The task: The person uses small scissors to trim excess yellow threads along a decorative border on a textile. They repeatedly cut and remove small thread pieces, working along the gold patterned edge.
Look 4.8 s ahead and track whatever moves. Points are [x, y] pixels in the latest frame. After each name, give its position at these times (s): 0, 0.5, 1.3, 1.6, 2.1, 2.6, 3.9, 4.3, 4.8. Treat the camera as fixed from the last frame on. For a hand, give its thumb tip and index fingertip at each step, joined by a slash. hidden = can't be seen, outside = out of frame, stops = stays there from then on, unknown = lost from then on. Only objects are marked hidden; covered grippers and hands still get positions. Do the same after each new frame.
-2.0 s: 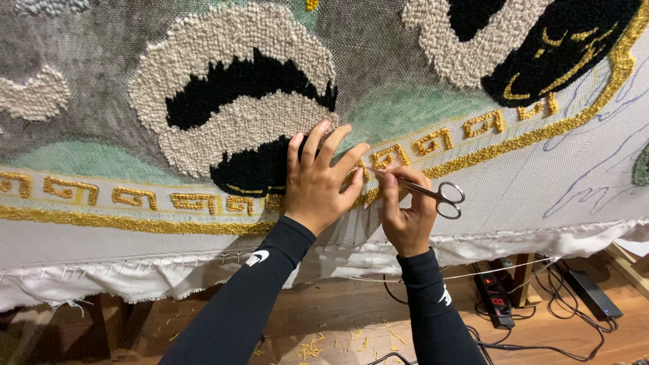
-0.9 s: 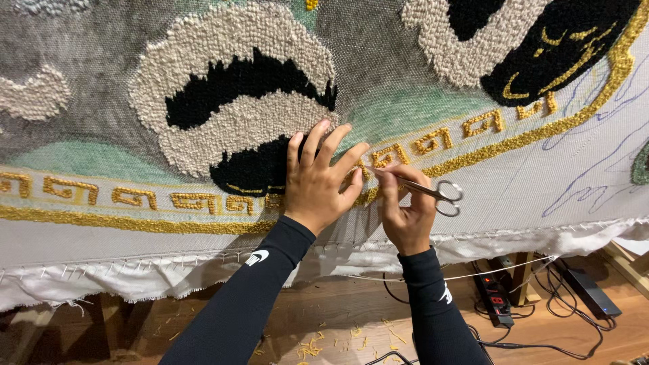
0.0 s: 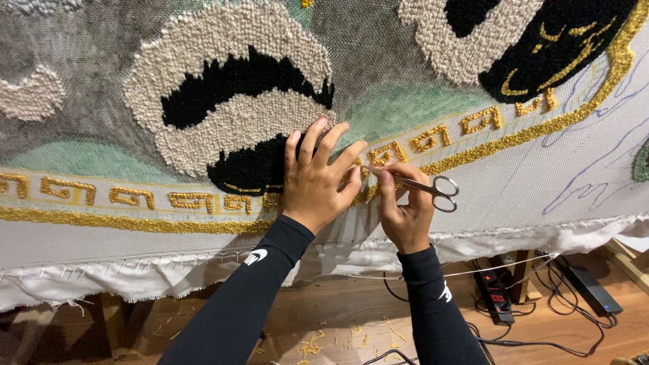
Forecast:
small silver scissors: [416, 185] [412, 184] [416, 187] [405, 185] [417, 187] [420, 192] [458, 207] [417, 243] [400, 298]
left hand: [355, 172]/[361, 146] [354, 171]/[361, 145] [355, 172]/[360, 146] [354, 172]/[361, 145] [355, 174]/[361, 146] [358, 176]/[360, 146] [352, 154]/[341, 126] [384, 256]/[384, 247] [355, 273]/[353, 267]
right hand: [383, 175]/[387, 168] [381, 175]/[388, 166] [383, 175]/[389, 166] [375, 175]/[380, 167] [385, 175]/[388, 167] [390, 181]/[393, 174] [443, 210]/[430, 214] [410, 248]/[404, 252] [395, 308]/[402, 304]

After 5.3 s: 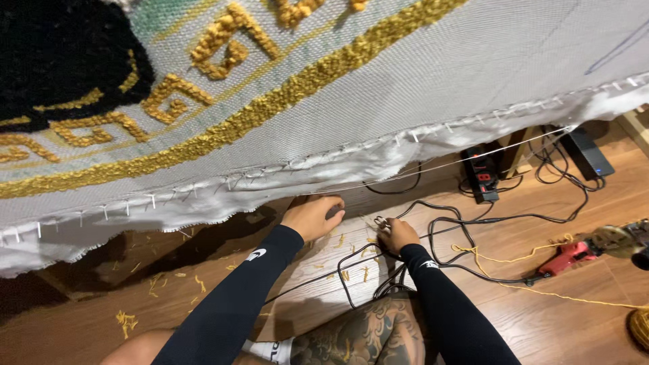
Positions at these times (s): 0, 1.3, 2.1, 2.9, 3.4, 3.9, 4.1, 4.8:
small silver scissors: [382, 226] [375, 241] [345, 250] [323, 256] [324, 246] [309, 228] [298, 215] [302, 187]
short piece of yellow yarn: hidden hidden hidden hidden [295, 250] [264, 236] [249, 223] [239, 192]
left hand: [342, 216]/[341, 205] [333, 238]/[332, 230] [287, 237]/[281, 235] [291, 254]/[297, 245] [289, 248]/[292, 244] [257, 242]/[265, 234] [233, 231]/[243, 219] [219, 216]/[224, 182]
right hand: [378, 233]/[385, 225] [368, 246]/[367, 247] [345, 254]/[349, 250] [306, 264]/[303, 265] [303, 250]/[300, 252] [270, 248]/[269, 237] [256, 233]/[252, 219] [250, 201]/[248, 191]

